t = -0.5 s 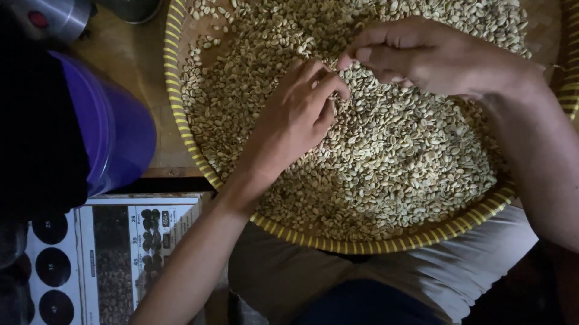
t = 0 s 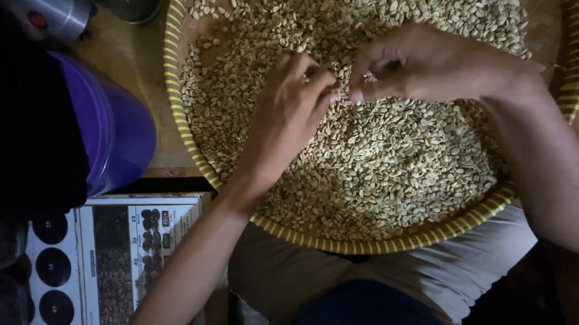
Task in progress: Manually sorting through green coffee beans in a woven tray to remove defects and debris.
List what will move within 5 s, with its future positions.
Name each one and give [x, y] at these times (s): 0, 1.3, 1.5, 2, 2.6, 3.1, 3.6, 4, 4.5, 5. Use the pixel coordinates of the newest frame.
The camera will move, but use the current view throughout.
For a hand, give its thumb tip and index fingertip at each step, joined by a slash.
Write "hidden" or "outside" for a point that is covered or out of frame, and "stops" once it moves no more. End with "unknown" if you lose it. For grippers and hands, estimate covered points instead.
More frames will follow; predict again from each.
small bunch of defective coffee beans: hidden [364, 78] [369, 74] [382, 63] [374, 74] [373, 73] [371, 72] [370, 71] [361, 71] [361, 71]
left hand: [329, 91]/[329, 83] [304, 74]/[314, 69] [315, 78]/[316, 70] [314, 80]/[313, 72] [314, 87]/[320, 83] [314, 86]/[320, 80] [314, 85]/[320, 77] [313, 82]/[316, 71] [311, 103]/[311, 97] [318, 106]/[313, 99]
right hand: [367, 93]/[362, 98] [357, 92]/[342, 85] [365, 66]/[352, 65] [362, 72]/[350, 68] [362, 93]/[345, 84] [358, 99]/[346, 88] [364, 98]/[351, 100] [364, 83]/[357, 80] [357, 85]/[349, 80] [357, 81]/[348, 74]

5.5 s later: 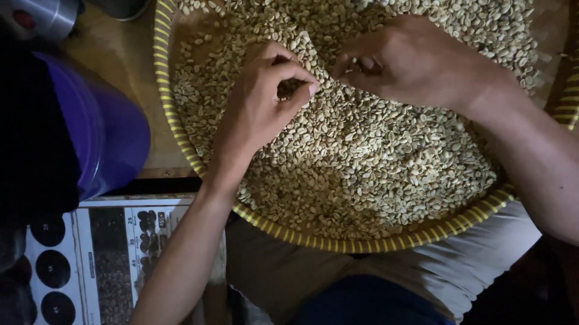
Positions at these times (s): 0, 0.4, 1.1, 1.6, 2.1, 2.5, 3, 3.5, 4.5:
left hand: [313, 89]/[306, 87] [289, 68]/[289, 59] [303, 85]/[299, 74] [305, 83]/[304, 71] [311, 81]/[310, 71] [319, 73]/[310, 65] [322, 75]/[315, 72] [325, 100]/[329, 90] [310, 58]/[311, 44]
right hand: [348, 77]/[344, 72] [350, 75]/[340, 69] [353, 72]/[339, 69] [350, 77]/[337, 69] [349, 79]/[339, 69] [341, 77]/[337, 64] [341, 82]/[348, 79] [359, 41]/[371, 62] [360, 16]/[352, 47]

